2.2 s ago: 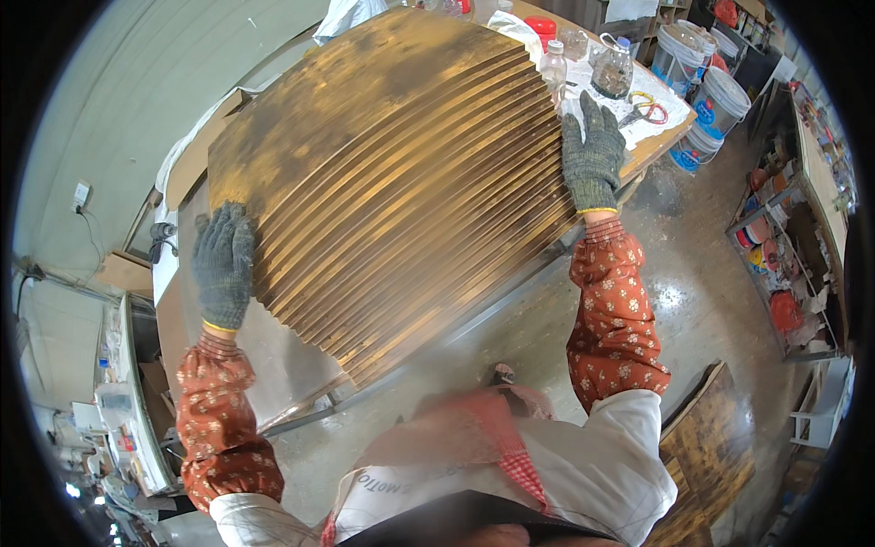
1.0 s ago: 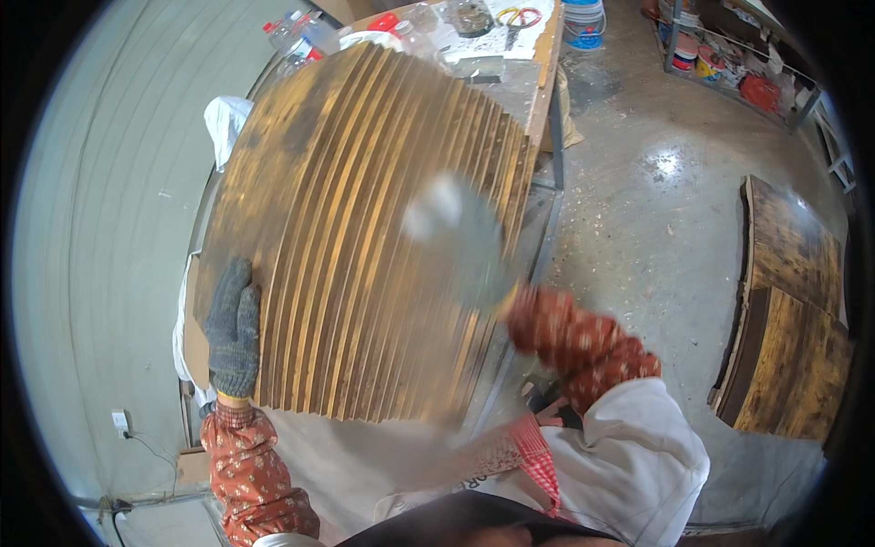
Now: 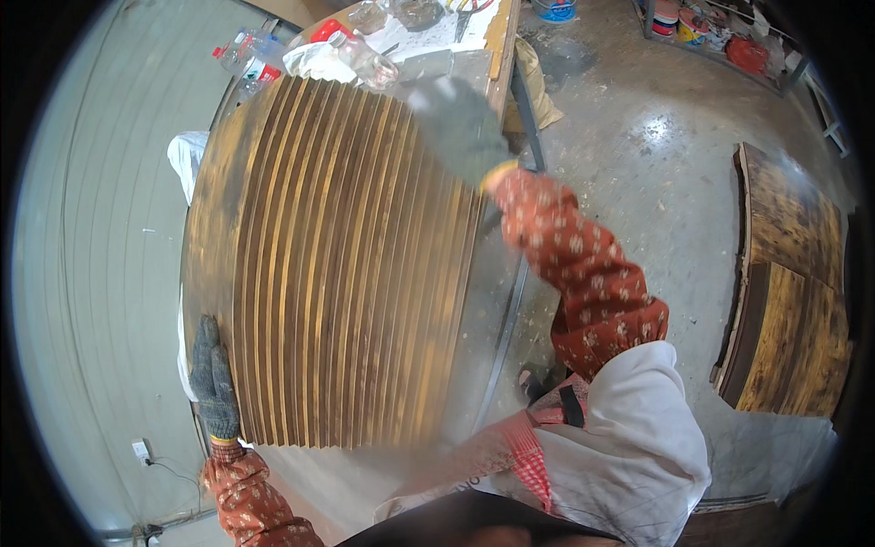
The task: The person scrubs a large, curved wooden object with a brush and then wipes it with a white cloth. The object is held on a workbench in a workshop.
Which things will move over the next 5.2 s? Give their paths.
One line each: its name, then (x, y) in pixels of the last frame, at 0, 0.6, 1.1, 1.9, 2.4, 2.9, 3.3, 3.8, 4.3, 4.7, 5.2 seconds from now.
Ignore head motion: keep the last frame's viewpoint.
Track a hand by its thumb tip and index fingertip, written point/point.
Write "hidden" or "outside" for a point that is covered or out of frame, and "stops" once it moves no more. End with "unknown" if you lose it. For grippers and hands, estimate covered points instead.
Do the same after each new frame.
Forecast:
small folded white cloth pad: (432, 96) (402, 357) (382, 282) (382, 338) (383, 374) (366, 414) (379, 365) (397, 299) (417, 235) (418, 224) (420, 211)
left hand: (213, 352)/(207, 323) (219, 352)/(212, 325) (223, 356)/(217, 327) (251, 341)/(243, 316) (253, 357)/(236, 340) (240, 387)/(225, 368) (243, 364)/(227, 359) (250, 340)/(232, 333) (239, 378)/(231, 372) (239, 384)/(230, 379) (230, 390)/(224, 389)
right hand: (422, 127)/(418, 103) (404, 378)/(384, 367) (371, 316)/(371, 282) (401, 436)/(374, 430) (401, 374)/(373, 376) (387, 423)/(358, 429) (403, 407)/(384, 407) (406, 400)/(386, 419) (451, 237)/(411, 256) (413, 424)/(403, 421) (457, 223)/(416, 242)

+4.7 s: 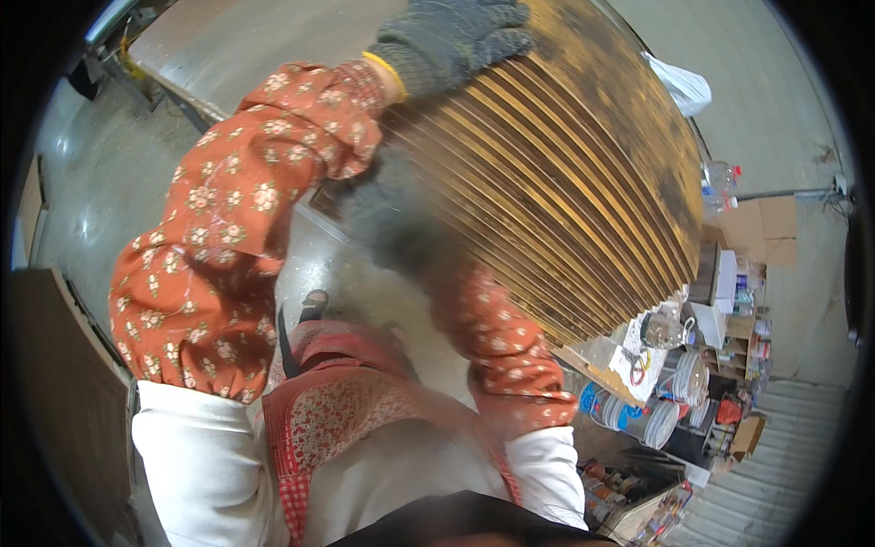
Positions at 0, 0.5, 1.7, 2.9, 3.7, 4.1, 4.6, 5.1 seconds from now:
small folded white cloth pad: (538, 301) (546, 308) (536, 292) (462, 244) (587, 330) (529, 285) (569, 324) (577, 329)
left hand: (514, 48)/(519, 31) (516, 32)/(512, 12) (515, 34)/(517, 17) (525, 50)/(539, 38) (513, 52)/(529, 20) (402, 126)/(383, 70) (375, 108)/(358, 68) (352, 100)/(342, 67)
right hand: (352, 212)/(356, 198) (519, 321)/(530, 297) (524, 313)/(527, 289) (437, 259)/(443, 220) (565, 323)/(596, 322) (518, 286)/(543, 285) (564, 323)/(590, 330) (568, 324)/(596, 328)

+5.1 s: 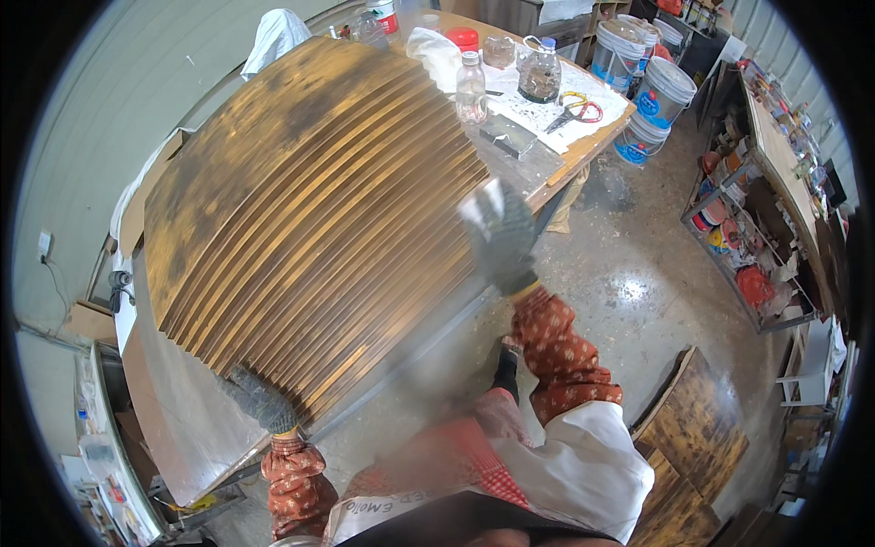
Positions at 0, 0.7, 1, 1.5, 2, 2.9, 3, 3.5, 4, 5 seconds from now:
small folded white cloth pad: (483, 204) (522, 168) (359, 299) (410, 244) (472, 204) (479, 227) (492, 211) (503, 189) (388, 324) (456, 262)
left hand: (241, 370)/(219, 368) (244, 378)/(223, 374) (245, 379)/(223, 377) (248, 378)/(224, 373) (243, 382)/(221, 371) (243, 374)/(211, 366) (241, 374)/(210, 366) (235, 375)/(208, 367) (238, 379)/(214, 369) (265, 380)/(239, 366)
right hand: (477, 213)/(486, 181) (498, 182)/(517, 156) (366, 302)/(363, 273) (388, 273)/(390, 245) (440, 232)/(454, 205) (454, 255)/(467, 226) (479, 232)/(492, 205) (490, 206)/(506, 181) (393, 341)/(386, 314) (469, 284)/(437, 272)

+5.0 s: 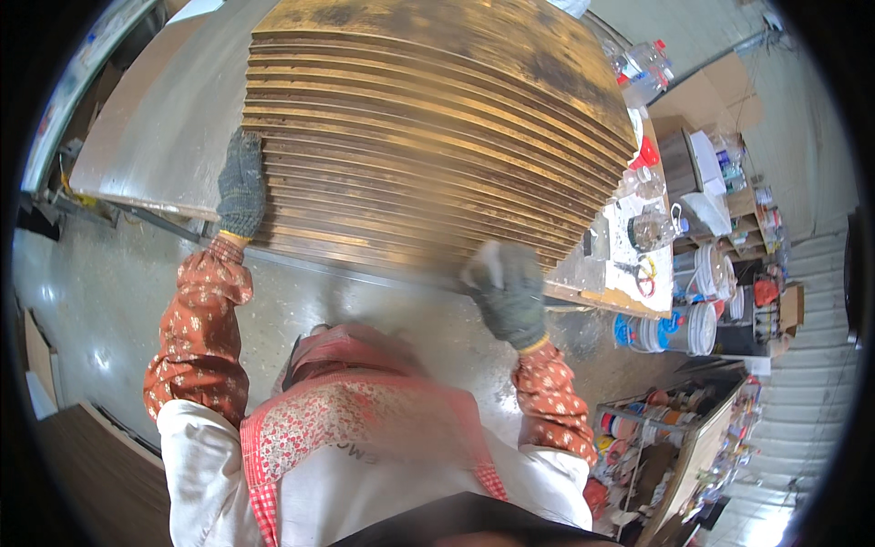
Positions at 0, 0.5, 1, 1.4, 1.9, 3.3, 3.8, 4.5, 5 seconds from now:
small folded white cloth pad: (483, 265) (344, 233) (351, 239) (321, 232) (394, 246) (367, 216) (399, 227) (500, 255) (339, 234)
left hand: (250, 168)/(249, 135) (263, 198)/(240, 169) (383, 253)/(335, 228) (345, 231)/(293, 218) (401, 259)/(384, 233) (378, 231)/(364, 194) (420, 235)/(405, 207) (509, 270)/(513, 241) (369, 246)/(352, 215)
right hand: (470, 287)/(466, 256) (348, 258)/(339, 231) (396, 289)/(383, 248) (581, 154)/(597, 119) (607, 113)/(604, 93) (581, 105)/(586, 86) (576, 103)/(582, 86) (540, 97)/(555, 67) (534, 101)/(552, 68)

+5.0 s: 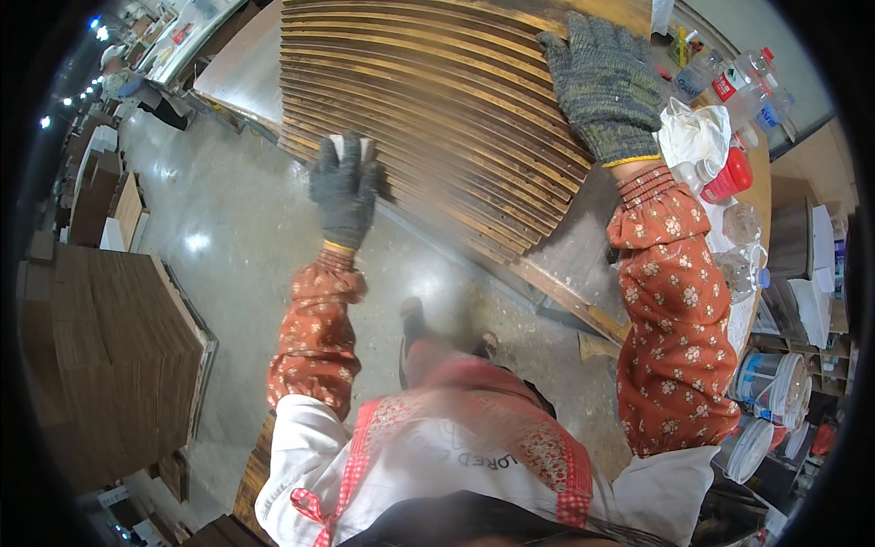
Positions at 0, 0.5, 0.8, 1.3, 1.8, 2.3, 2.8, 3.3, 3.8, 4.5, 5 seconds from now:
small folded white cloth pad: (351, 149) (373, 164) (397, 174) (442, 206) (510, 228) (469, 241) (530, 274) (469, 193) (348, 143) (338, 126) (347, 130)
left hand: (381, 171)/(363, 135) (394, 183)/(379, 148) (417, 192)/(396, 161) (488, 228)/(474, 191) (518, 250)/(520, 227) (481, 242)/(456, 218) (541, 274)/(526, 253) (474, 217)/(471, 186) (357, 158)/(340, 135) (355, 147)/(338, 120) (360, 138)/(343, 111)
right hand: (549, 44)/(578, 15) (553, 40)/(575, 26) (540, 35)/(566, 22) (542, 39)/(567, 19) (541, 47)/(565, 22) (547, 43)/(572, 17) (554, 43)/(578, 16) (571, 46)/(589, 24) (620, 68)/(633, 43) (646, 81)/(660, 58) (645, 81)/(659, 59)

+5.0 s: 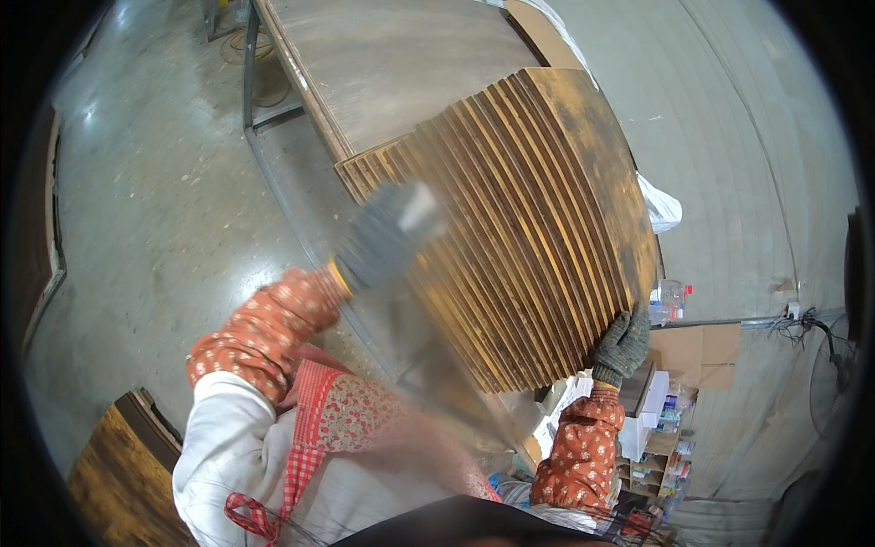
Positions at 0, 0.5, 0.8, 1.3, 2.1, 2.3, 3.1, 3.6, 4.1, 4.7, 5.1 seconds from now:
small folded white cloth pad: (421, 212) (439, 188) (440, 163) (449, 194) (404, 152) (437, 207) (381, 130) (304, 155) (344, 202) (354, 220) (359, 213)
left hand: (424, 225)/(438, 196) (426, 206)/(451, 175) (436, 200)/(453, 164) (438, 210)/(460, 183) (406, 185)/(423, 157) (435, 235)/(451, 203) (397, 166)/(401, 128) (325, 177)/(317, 141) (341, 232)/(354, 198) (359, 241)/(370, 213) (347, 232)/(371, 215)

